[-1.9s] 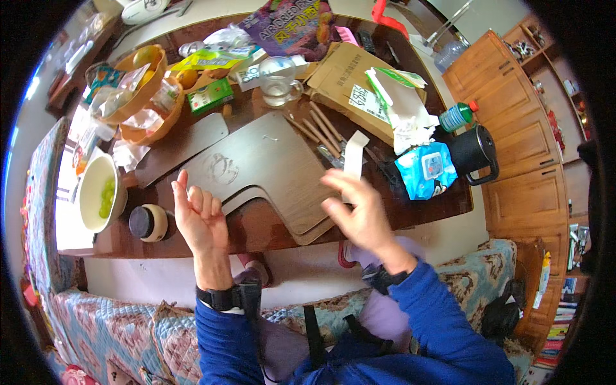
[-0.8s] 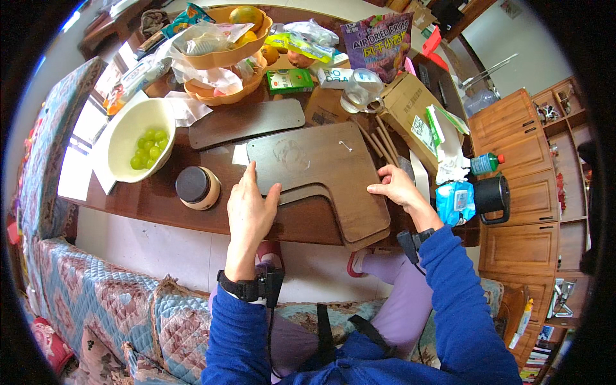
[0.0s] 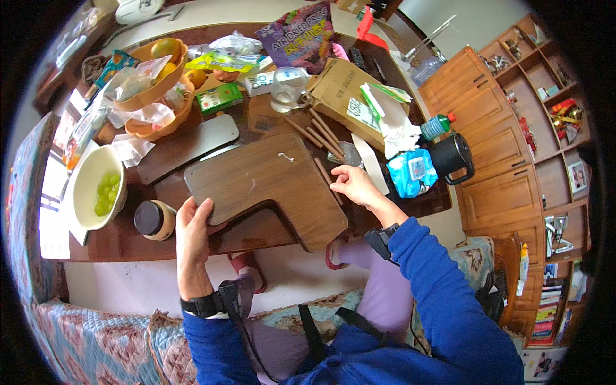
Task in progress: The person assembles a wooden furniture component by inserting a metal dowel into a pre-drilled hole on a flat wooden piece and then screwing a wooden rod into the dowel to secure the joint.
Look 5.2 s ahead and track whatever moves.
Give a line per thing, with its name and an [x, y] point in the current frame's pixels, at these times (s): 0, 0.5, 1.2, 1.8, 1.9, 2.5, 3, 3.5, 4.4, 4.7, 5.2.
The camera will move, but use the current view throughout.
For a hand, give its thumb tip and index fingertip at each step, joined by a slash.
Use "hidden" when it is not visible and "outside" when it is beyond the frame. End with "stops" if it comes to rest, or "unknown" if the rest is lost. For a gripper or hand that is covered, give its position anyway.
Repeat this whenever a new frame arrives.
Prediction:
L-shaped wooden board: [274, 176] [261, 175] [252, 145] [286, 161] [288, 162] [267, 149] [272, 144] [284, 152] [275, 157] [272, 157] [278, 154]
wooden rod: [327, 180] [327, 182] [330, 180] [334, 185] [335, 186] [340, 190] [337, 178] [338, 186] [341, 203] [332, 212] [350, 203]
white paper strip: [370, 162] [362, 144] [374, 161] stops
left hand: [207, 198]/[213, 192] [191, 199]/[196, 194] [193, 218]/[185, 199] [305, 244]/[312, 229] [308, 245]/[317, 232] [265, 217]/[270, 207] [282, 206]/[288, 196] [312, 213]/[324, 195] [272, 204]/[247, 186] [292, 184]/[295, 179] [300, 189]/[299, 181]
right hand: [332, 186]/[333, 176] [351, 171]/[352, 153] [325, 179]/[335, 181] [337, 189]/[339, 181] [338, 190]/[340, 183] [343, 189]/[342, 182] [341, 187]/[344, 179] [332, 202]/[331, 187] [347, 198]/[339, 189] [340, 202]/[333, 193] [341, 206]/[343, 198]

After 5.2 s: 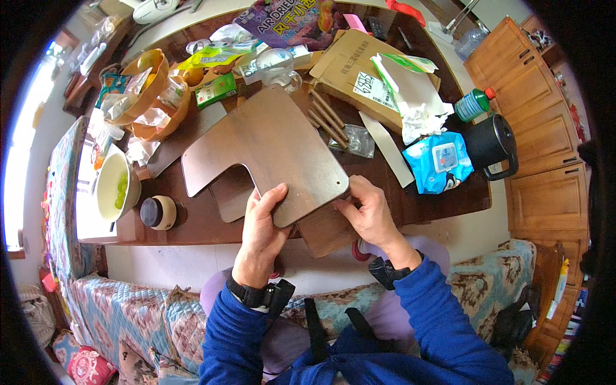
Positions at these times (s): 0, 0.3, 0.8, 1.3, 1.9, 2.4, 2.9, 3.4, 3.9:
L-shaped wooden board: [268, 144] [269, 140] [273, 136] [291, 144] [297, 146] [269, 157] [261, 165] [262, 157] [264, 143]
wooden rod: [350, 199] hidden hidden hidden hidden [370, 223] [386, 181] [355, 149] [400, 161]
small clear plastic bag of screws: [356, 141] [356, 141] [356, 141] [356, 141] [356, 141] [356, 141] [356, 141] [347, 144] [378, 172]
left hand: [280, 185]/[284, 175] [281, 189]/[285, 178] [295, 188]/[296, 176] [315, 198]/[315, 186] [323, 210]/[320, 189] [278, 201]/[282, 191] [273, 200]/[277, 194] [279, 204]/[276, 195] [314, 179]/[314, 175]
right hand: [337, 203]/[340, 193] [332, 205]/[335, 196] [344, 211]/[345, 201] [360, 225]/[360, 214] [359, 231]/[360, 219] [357, 228]/[359, 222] [377, 191]/[375, 189] [354, 160]/[361, 153] [391, 164]/[391, 155]

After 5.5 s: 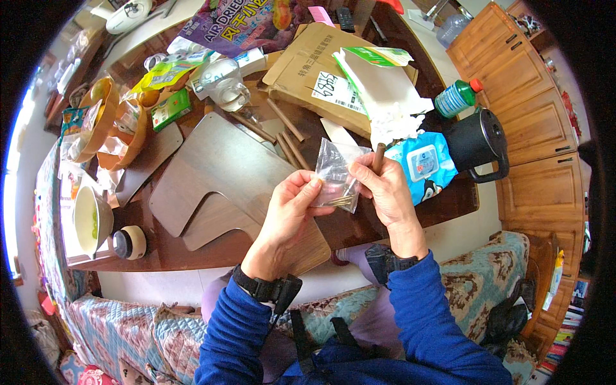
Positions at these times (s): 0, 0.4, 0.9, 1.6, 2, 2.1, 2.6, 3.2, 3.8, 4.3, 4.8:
wooden rod: [377, 162] [390, 157] [324, 192] [321, 206] [350, 192] [337, 185] [357, 181] [375, 166] [358, 160] [329, 174] [348, 172]
small clear plastic bag of screws: [338, 176] [345, 169] [341, 169] [336, 169] [320, 190] [319, 183] [324, 181] [340, 176] [338, 164] [333, 169] [326, 174]
brass threaded metal dowel: hidden hidden hidden hidden hidden hidden hidden hidden hidden [303, 169] [293, 197]
left hand: [315, 177]/[323, 179] [319, 180]/[325, 181] [312, 195]/[314, 186] [307, 192]/[310, 192] [303, 179]/[303, 180] [304, 174]/[303, 174] [290, 161]/[285, 161] [321, 164]/[321, 155] [316, 160]/[313, 158] [282, 161]/[292, 156] [283, 199]/[287, 199]
right hand: [352, 162]/[347, 166] [366, 155]/[356, 165] [327, 195]/[321, 184] [314, 204]/[324, 193] [327, 189]/[334, 183] [323, 188]/[326, 178] [333, 176]/[336, 177] [345, 170]/[348, 171] [340, 168]/[345, 154] [327, 182]/[322, 164] [336, 185]/[332, 168]

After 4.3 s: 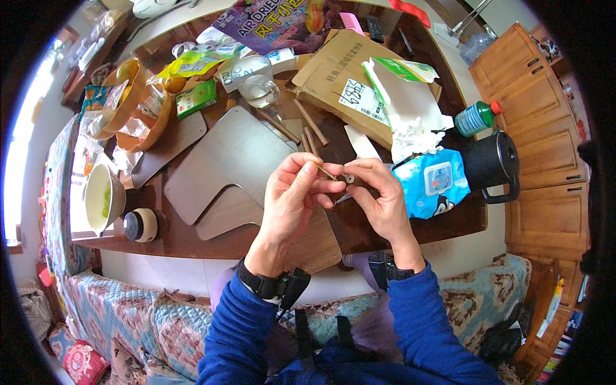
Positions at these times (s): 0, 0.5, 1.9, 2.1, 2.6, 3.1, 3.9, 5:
wooden rod: [350, 180] [369, 179] [325, 200] [322, 205] [357, 199] [343, 203] [333, 179] hidden
brass threaded metal dowel: [326, 172] [313, 198] [297, 196] [296, 194] [299, 195] [262, 190] hidden hidden
left hand: [307, 162]/[317, 158] [303, 198]/[307, 199] [286, 193]/[293, 178] [290, 197]/[295, 178] [287, 190]/[289, 186] [258, 186]/[268, 173] [286, 207]/[269, 192] [239, 215]/[251, 219]
right hand: [347, 187]/[345, 169] [356, 191]/[354, 174] [315, 211]/[310, 198] [314, 213]/[308, 202] [375, 176]/[365, 176] [348, 177]/[345, 173] [318, 184]/[324, 177] [321, 184]/[297, 179]

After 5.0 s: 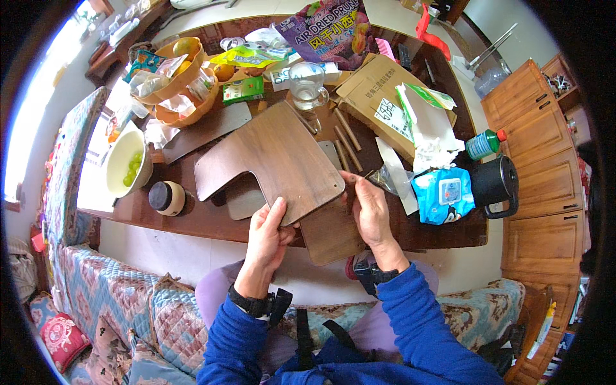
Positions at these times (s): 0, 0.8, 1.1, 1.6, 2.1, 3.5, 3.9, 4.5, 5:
L-shaped wooden board: [274, 154] [269, 156] [268, 147] [261, 144] [262, 143] [281, 146] [281, 145] [291, 149] [291, 149]
wooden rod: hidden [354, 196] [350, 199] [348, 202] [346, 202] [348, 199] [352, 195] [371, 172] [370, 170]
brass threaded metal dowel: hidden hidden [328, 189] [318, 189] [308, 189] [325, 190] [331, 201] [338, 214] [343, 223]
left hand: [278, 198]/[289, 205] [269, 210]/[277, 198] [320, 186]/[325, 171] [302, 198]/[313, 183] [306, 197]/[303, 186] [311, 199]/[322, 181] [321, 217]/[317, 180] [328, 228]/[342, 209] [337, 226]/[340, 219]
right hand: [359, 179]/[335, 174] [328, 199]/[322, 191] [322, 203]/[319, 189] [319, 206]/[318, 189] [317, 206]/[315, 189] [319, 200]/[314, 189] [323, 196]/[320, 185] [345, 167]/[342, 173] [346, 165]/[342, 171]

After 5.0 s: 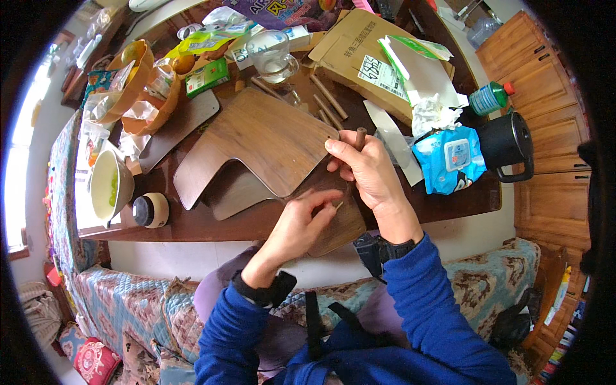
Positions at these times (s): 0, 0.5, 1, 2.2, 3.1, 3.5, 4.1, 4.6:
L-shaped wooden board: [255, 138] [249, 136] [249, 137] [236, 137] [231, 136] [232, 135] [240, 139] [250, 145]
wooden rod: [359, 142] [357, 150] [357, 151] [355, 168] [352, 174] [353, 173] [360, 165] [368, 163]
brass threaded metal dowel: [338, 205] [326, 215] [327, 215] [315, 157] hidden hidden [321, 151] [316, 151]
left hand: [331, 210]/[335, 200] [318, 210]/[331, 201] [317, 210]/[330, 195] [303, 163]/[300, 157] [313, 162]/[310, 158] [298, 164]/[292, 151] [262, 183]/[284, 159] [257, 191]/[268, 172]
right hand: [328, 141]/[326, 148] [330, 140]/[330, 150] [327, 146]/[326, 151] [317, 174]/[313, 156] [316, 177]/[309, 160] [315, 177]/[310, 163] [321, 171]/[314, 155] [324, 164]/[317, 156]

